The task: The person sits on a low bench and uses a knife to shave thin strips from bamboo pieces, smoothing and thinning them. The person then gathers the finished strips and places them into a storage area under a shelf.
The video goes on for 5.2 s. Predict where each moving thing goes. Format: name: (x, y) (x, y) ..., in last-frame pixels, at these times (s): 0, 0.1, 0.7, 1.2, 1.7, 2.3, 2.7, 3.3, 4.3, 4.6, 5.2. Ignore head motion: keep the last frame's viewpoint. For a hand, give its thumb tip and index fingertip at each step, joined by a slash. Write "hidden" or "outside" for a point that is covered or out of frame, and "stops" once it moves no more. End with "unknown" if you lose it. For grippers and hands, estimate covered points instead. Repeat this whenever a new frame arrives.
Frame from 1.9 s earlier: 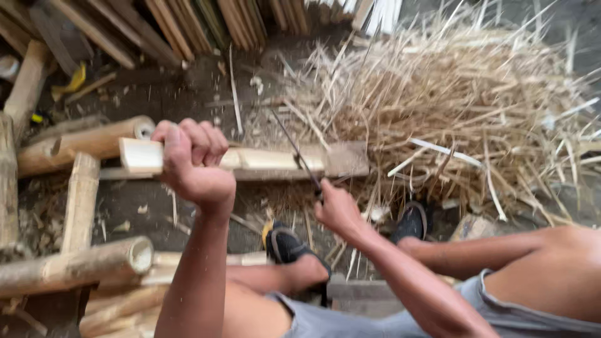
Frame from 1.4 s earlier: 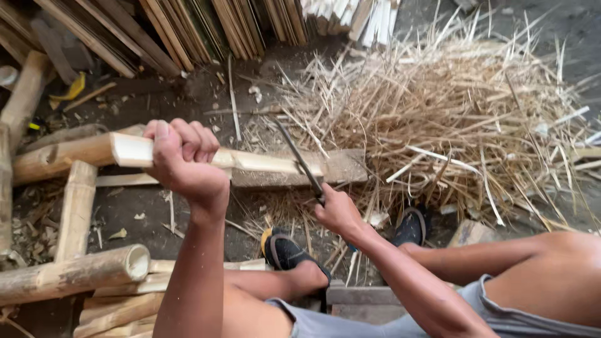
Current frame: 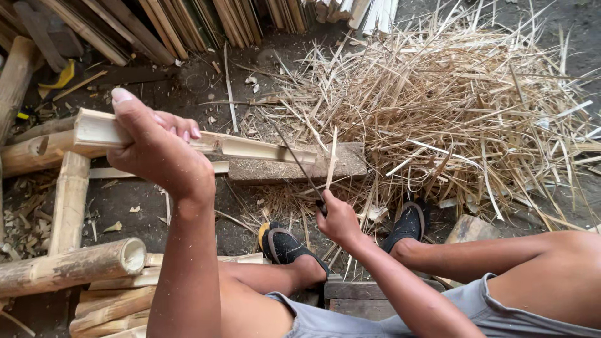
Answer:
long knife with dark blade: (302, 171) (317, 179) (303, 169) (320, 173) (328, 176) (307, 168) (324, 176) (329, 179) (327, 173) (285, 163) (285, 165)
narrow split bamboo slat: (208, 143) (207, 147) (216, 146) (193, 144) (196, 146) (200, 136) (194, 144) (231, 127) (218, 119) (232, 123) (222, 129)
left hand: (115, 97)/(153, 136) (117, 97)/(153, 137) (155, 106)/(166, 143) (110, 102)/(124, 135) (104, 98)/(120, 132) (118, 89)/(135, 121) (103, 99)/(121, 131) (185, 102)/(201, 110) (158, 80)/(174, 105) (183, 85)/(200, 106) (165, 94)/(186, 114)
right hand: (321, 210)/(325, 204) (324, 211)/(331, 203) (317, 212)/(321, 205) (332, 203)/(335, 188) (340, 201)/(340, 193) (325, 207)/(328, 195) (335, 205)/(340, 194) (340, 214)/(343, 206) (340, 202)/(344, 192) (304, 209)/(313, 203) (311, 219)/(317, 214)

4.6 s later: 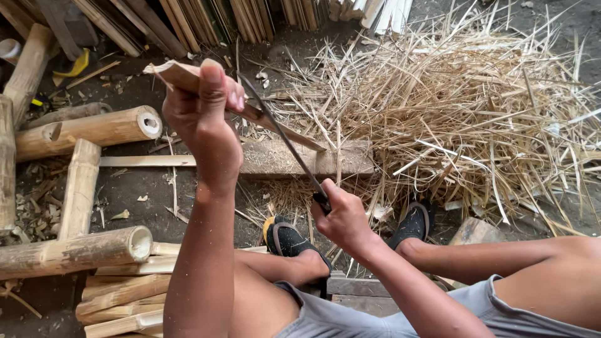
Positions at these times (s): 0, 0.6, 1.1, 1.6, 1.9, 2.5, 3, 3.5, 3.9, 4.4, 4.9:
long knife with dark blade: (296, 156) (296, 158) (309, 157) (320, 155) (325, 163) (324, 169) (346, 170) (355, 164) (283, 176) (214, 246) (245, 176)
narrow split bamboo slat: (250, 113) (240, 118) (237, 112) (235, 102) (226, 111) (216, 115) (221, 98) (214, 86) (147, 167) (179, 312) (174, 317)
left hand: (206, 73)/(220, 95) (188, 81)/(205, 102) (186, 74)/(199, 95) (187, 55)/(200, 80) (158, 58)/(178, 84) (130, 56)/(147, 74) (194, 54)/(205, 67) (282, 127)/(282, 125) (161, 164)/(167, 165) (202, 273)/(178, 297) (208, 165)/(206, 175)
right hand: (313, 202)/(322, 197) (320, 212)/(326, 208) (335, 202)/(333, 196) (343, 200)/(339, 190) (334, 189)/(334, 181) (344, 196)/(344, 183) (361, 198)/(361, 189) (361, 190)/(367, 185) (299, 203)/(303, 198) (246, 257)/(245, 241) (258, 202)/(262, 201)

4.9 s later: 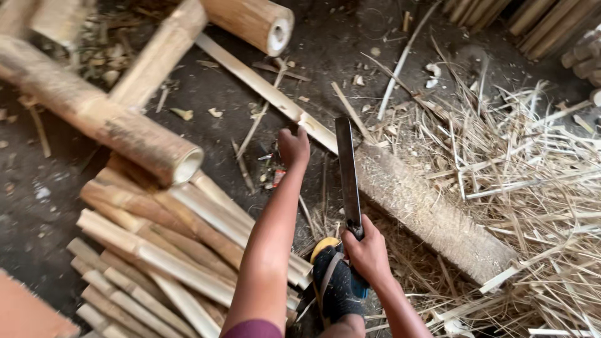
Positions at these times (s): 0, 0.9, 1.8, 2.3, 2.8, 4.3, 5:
long knife with dark blade: (349, 188) (444, 248) (533, 321) outside (571, 295) outside (558, 302)
wide pale split bamboo slat: (269, 94) (247, 144) outside outside outside hidden hidden
left hand: (303, 128)/(291, 134) (293, 148)/(301, 133) unknown
right hand: (347, 232)/(349, 230) (420, 294)/(425, 297) outside outside outside outside outside

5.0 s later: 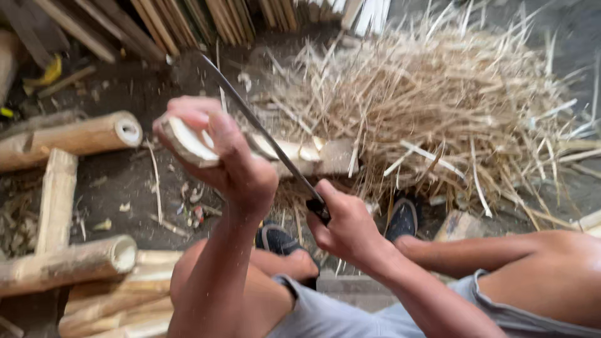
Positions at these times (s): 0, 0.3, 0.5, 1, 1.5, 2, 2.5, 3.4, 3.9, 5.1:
long knife with dark blade: (280, 153) (307, 160) (279, 156) (313, 174) (334, 179) (289, 179) (284, 175) (294, 166) (317, 173) (287, 182)
wide pale split bamboo slat: (261, 146) (230, 146) (231, 137) (240, 146) (247, 158) (263, 188) (240, 190) (224, 167) (214, 163) (238, 176)
left hand: (215, 122)/(210, 135) (182, 121)/(154, 108) (195, 130)/(147, 110) (207, 129)/(186, 120) (211, 133)/(193, 126) (217, 196)/(199, 197) (202, 201)/(178, 199) (166, 161)/(140, 155) (149, 146)/(133, 145) (157, 151)/(192, 178)
right hand: (318, 216)/(324, 205) (326, 194)/(322, 179) (307, 203)/(313, 193) (326, 206)/(331, 200) (345, 211)/(346, 203) (307, 224)/(314, 212) (304, 224)/(307, 213) (308, 201)/(311, 182) (325, 201)/(331, 189) (318, 236)/(324, 226)

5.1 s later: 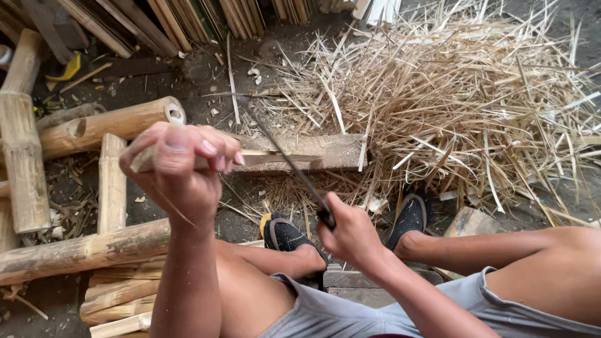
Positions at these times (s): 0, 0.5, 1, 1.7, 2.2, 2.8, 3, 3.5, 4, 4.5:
long knife with dark blade: (296, 169) (317, 172) (282, 164) (307, 163) (328, 172) (291, 166) (298, 166) (319, 165) (288, 156) (314, 159)
wide pale split bamboo slat: (246, 158) (217, 152) (229, 156) (202, 145) (197, 145) (206, 133) (205, 127) (177, 127) (222, 132) (198, 125)
left hand: (169, 131)/(202, 159) (107, 120)/(158, 146) (137, 109)/(192, 140) (70, 106)/(138, 135) (68, 102)/(104, 85) (165, 117)/(153, 117) (160, 107)/(151, 110) (125, 96)/(125, 101) (189, 103)/(167, 98) (145, 91)/(141, 97)
right hand: (325, 223)/(331, 213) (329, 202)/(330, 197) (303, 210)/(311, 201) (325, 203)/(327, 192) (341, 200)/(345, 185) (312, 215)/(311, 206) (320, 209)/(321, 201) (334, 198)/(332, 176) (304, 206)/(310, 201) (325, 189)/(326, 177)

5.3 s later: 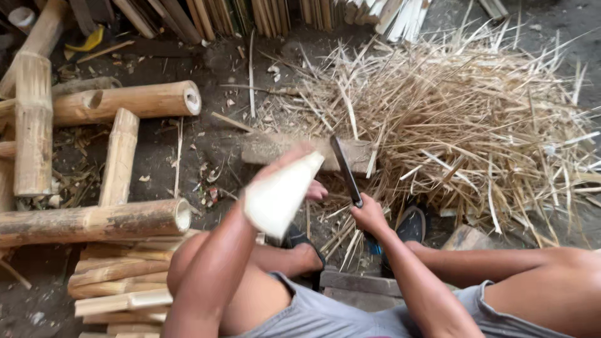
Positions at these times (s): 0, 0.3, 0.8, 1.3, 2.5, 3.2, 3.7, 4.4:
long knife with dark blade: (349, 180) (382, 176) (341, 175) (282, 169) (322, 174) (324, 169) (302, 172) (336, 174)
wide pale split bamboo slat: (286, 190) (285, 124) (271, 123) (246, 138) (242, 139) (250, 139) (256, 143) (249, 141)
left hand: (305, 135)/(325, 138) (290, 121)/(291, 113) (243, 94)/(252, 105) (178, 110)/(196, 104) (183, 114)/(199, 105) (161, 102)/(196, 126) (186, 120)/(197, 138) (163, 108)/(186, 129)
right hand: (354, 211)/(356, 208) (369, 206)/(375, 201) (346, 207)/(352, 200) (302, 219)/(310, 204) (326, 196)/(328, 189) (339, 209)/(338, 199) (318, 210)/(324, 200) (343, 204)/(350, 193)

